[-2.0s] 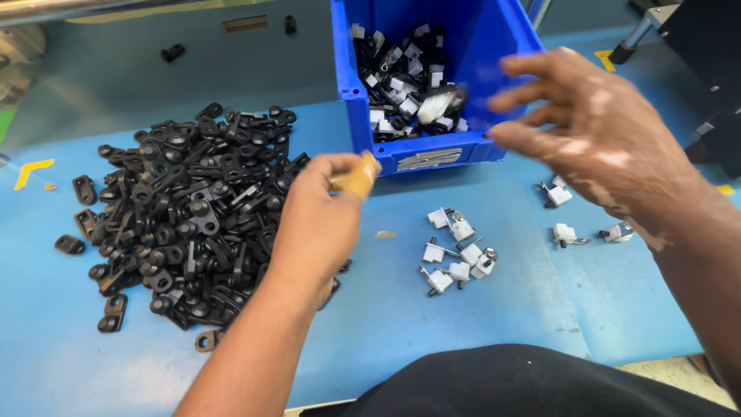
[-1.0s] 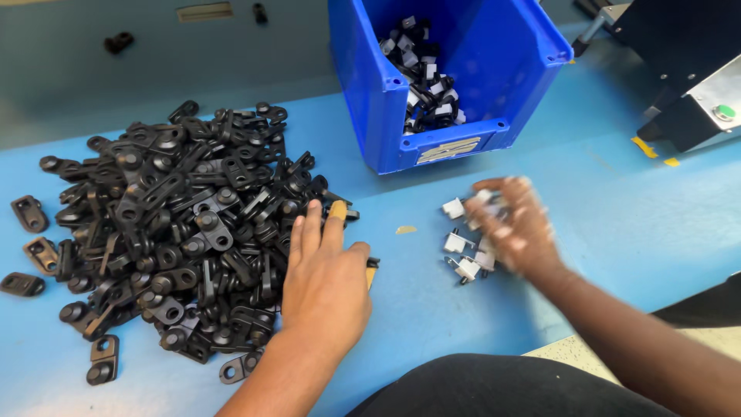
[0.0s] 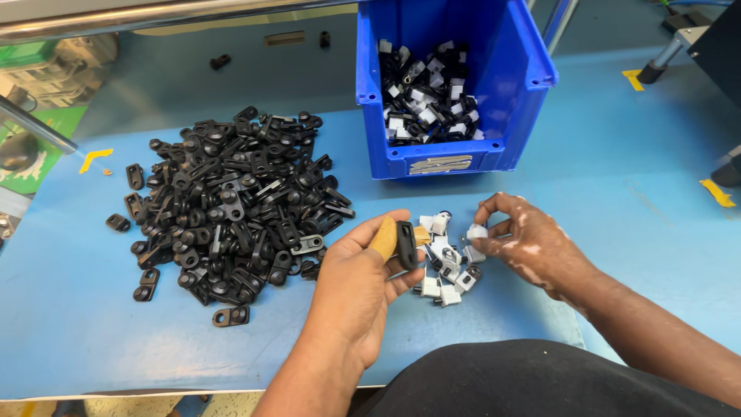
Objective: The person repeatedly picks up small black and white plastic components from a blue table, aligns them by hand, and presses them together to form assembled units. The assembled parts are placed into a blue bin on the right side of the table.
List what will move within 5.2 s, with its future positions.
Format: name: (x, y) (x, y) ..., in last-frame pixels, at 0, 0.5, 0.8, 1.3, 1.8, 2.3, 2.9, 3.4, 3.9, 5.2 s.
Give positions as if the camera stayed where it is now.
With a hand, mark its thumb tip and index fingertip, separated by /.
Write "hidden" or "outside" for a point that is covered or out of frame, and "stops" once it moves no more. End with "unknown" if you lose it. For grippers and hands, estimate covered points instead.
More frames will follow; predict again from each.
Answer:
black plastic link: (406, 246) (426, 220) (426, 193) (442, 196) (436, 170) (438, 163) (460, 149) (439, 121) hidden (467, 140)
white plastic component with metal tab: (476, 234) (456, 173) (448, 179) (455, 167) (459, 147) (470, 143) (506, 130) (499, 118) (439, 177) (478, 162)
left hand: (390, 245)/(409, 218) (400, 208)/(420, 198) (402, 202)/(427, 200) (412, 179)/(431, 170) (414, 179)/(416, 123) (410, 147)/(403, 129) (425, 131)/(409, 115) (401, 115)/(390, 90) (414, 121)/(397, 98) (430, 150)/(426, 107)
right hand: (472, 248)/(477, 230) (465, 176)/(448, 164) (452, 190)/(451, 170) (466, 186)/(455, 158) (450, 174)/(464, 119) (460, 175)/(501, 118) (474, 162)/(526, 102) (464, 154)/(477, 106) (419, 204)/(450, 147) (445, 210)/(526, 115)

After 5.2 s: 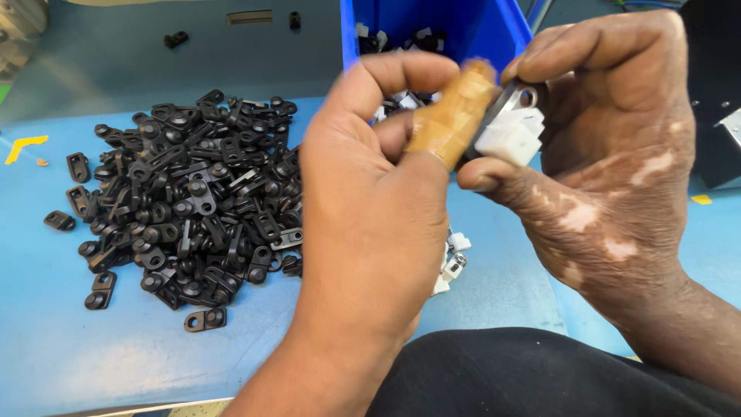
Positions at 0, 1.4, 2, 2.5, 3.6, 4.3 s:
black plastic link: hidden (315, 223) (385, 210) (399, 213) (454, 193) (432, 164)
white plastic component with metal tab: hidden (430, 187) (416, 192) (425, 174) (450, 139) (461, 128)
left hand: (455, 125)/(449, 78) (333, 232)/(316, 215) (374, 180)/(397, 189) (377, 185)/(392, 199) (429, 162)/(422, 142) (401, 154)/(409, 138)
right hand: (478, 188)/(560, 87) (431, 197)/(430, 187) (422, 209)/(415, 183) (432, 197)/(427, 160) (456, 166)/(444, 133) (447, 163)/(467, 100)

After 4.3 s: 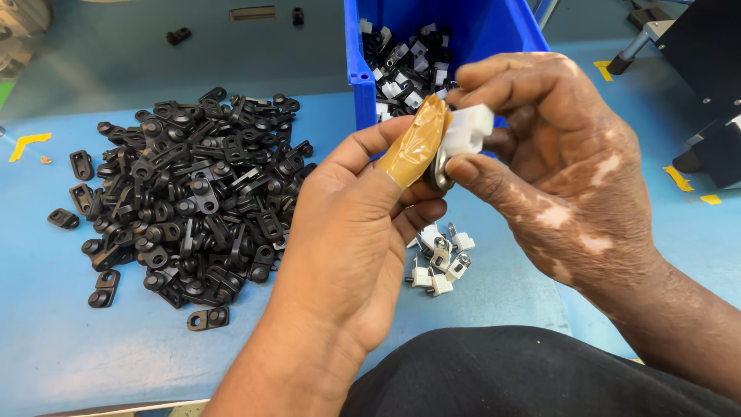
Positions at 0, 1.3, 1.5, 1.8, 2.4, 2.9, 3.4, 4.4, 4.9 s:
black plastic link: (438, 166) (507, 95) (500, 96) (489, 97) (481, 126) (475, 149) (442, 85) hidden hidden
white plastic component with metal tab: (468, 130) (597, 102) (605, 103) (553, 114) (477, 179) (486, 174) (448, 70) hidden hidden
black plastic link: hidden hidden hidden hidden hidden hidden (320, 270) (333, 239) (385, 225)
left hand: (406, 156)/(413, 138) (466, 104)/(457, 56) (487, 119)/(463, 84) (451, 110)/(442, 64) (447, 95)/(440, 60) (443, 132)/(448, 90) (330, 272)/(316, 254) (337, 259)/(335, 236) (359, 226)/(369, 197)
right hand: (453, 166)/(474, 101) (527, 100)/(554, 73) (526, 102)/(555, 82) (505, 134)/(530, 84) (448, 216)/(508, 123) (460, 227)/(517, 148) (475, 162)/(483, 113) (443, 178)/(428, 174) (430, 207)/(416, 185)

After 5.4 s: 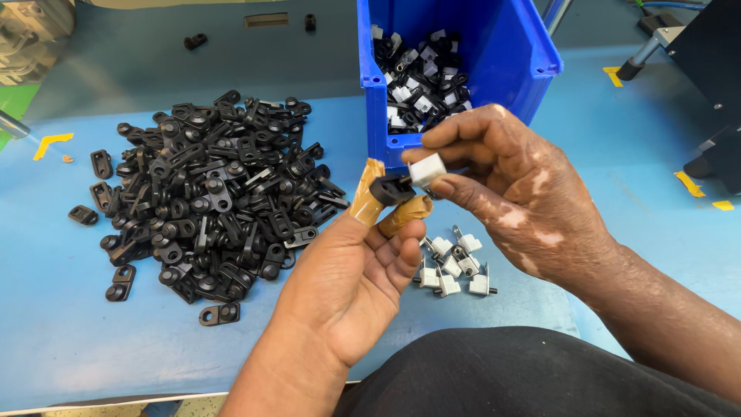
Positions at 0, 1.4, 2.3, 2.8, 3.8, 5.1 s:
black plastic link: (391, 190) (403, 192) (442, 153) (477, 114) (482, 142) hidden
white plastic component with metal tab: (426, 170) (422, 158) (468, 150) (546, 111) (491, 165) hidden
left hand: (375, 193)/(401, 196) (393, 159)/(385, 147) (422, 141)/(401, 117) (428, 86)/(432, 73) (457, 93)/(455, 82) (356, 211)/(370, 201)
right hand: (438, 187)/(432, 148) (415, 179)/(435, 135) (433, 180)/(454, 128) (493, 127)/(506, 102) (469, 212)/(512, 138) (419, 202)/(410, 180)

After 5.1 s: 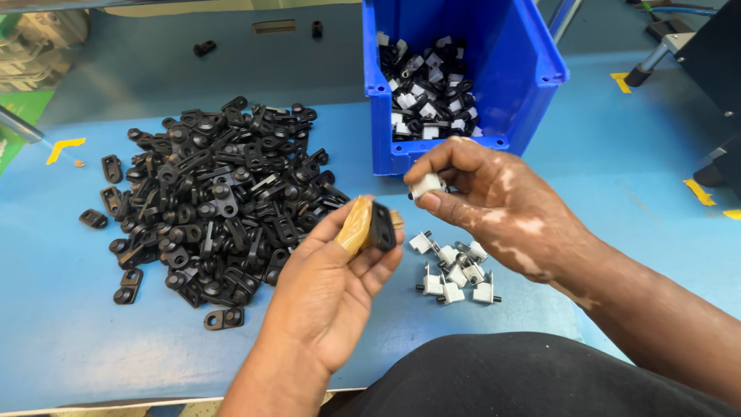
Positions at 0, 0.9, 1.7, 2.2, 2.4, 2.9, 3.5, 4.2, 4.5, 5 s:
black plastic link: (382, 226) (439, 179) (446, 191) (487, 142) (476, 137) (472, 150) (467, 166) (485, 155) (455, 158) hidden
white plastic component with metal tab: (426, 188) (444, 145) (482, 164) (529, 139) (541, 118) (522, 147) (490, 157) (483, 176) (470, 161) (444, 88)
left hand: (359, 218)/(373, 208) (429, 184)/(418, 129) (423, 173)/(410, 152) (451, 127)/(452, 120) (452, 115)/(451, 112) (472, 109)/(457, 93) (456, 119)/(445, 88) (452, 138)/(447, 112) (432, 170)/(431, 149) (350, 275)/(362, 253)
right hand: (423, 209)/(414, 187) (451, 174)/(440, 127) (460, 200)/(496, 141) (478, 171)/(511, 119) (495, 144)/(514, 108) (496, 173)/(511, 135) (480, 188)/(504, 127) (466, 234)/(520, 153) (445, 218)/(469, 154) (552, 144)/(576, 108)

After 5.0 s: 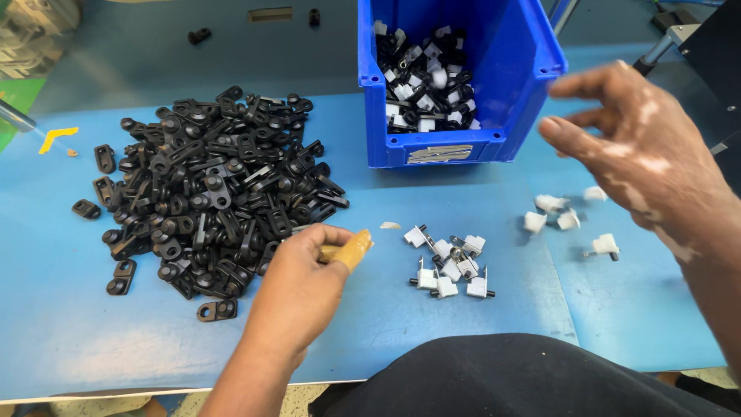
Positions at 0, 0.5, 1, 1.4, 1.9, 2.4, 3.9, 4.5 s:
bunch of white plastic components: (567, 218) (567, 218) (573, 156) (537, 169) (485, 200) hidden hidden hidden
black plastic link: hidden hidden hidden hidden hidden (313, 262) (339, 244) (348, 229)
white plastic component with metal tab: hidden hidden hidden hidden (468, 198) (416, 205) (354, 209) (371, 204)
left hand: (341, 268)/(354, 246) (367, 276)/(370, 247) (330, 277)/(326, 255) (296, 258)/(292, 229) (298, 246)/(289, 220) (321, 287)/(312, 251) (312, 250)/(325, 224) (326, 236)/(340, 217)
right hand: (547, 138)/(573, 100) (524, 238)/(565, 177) (555, 157)/(569, 148) (510, 174)/(526, 162) (460, 205)/(481, 176) (412, 215)/(419, 200) (357, 222)/(344, 203) (372, 214)/(361, 186)

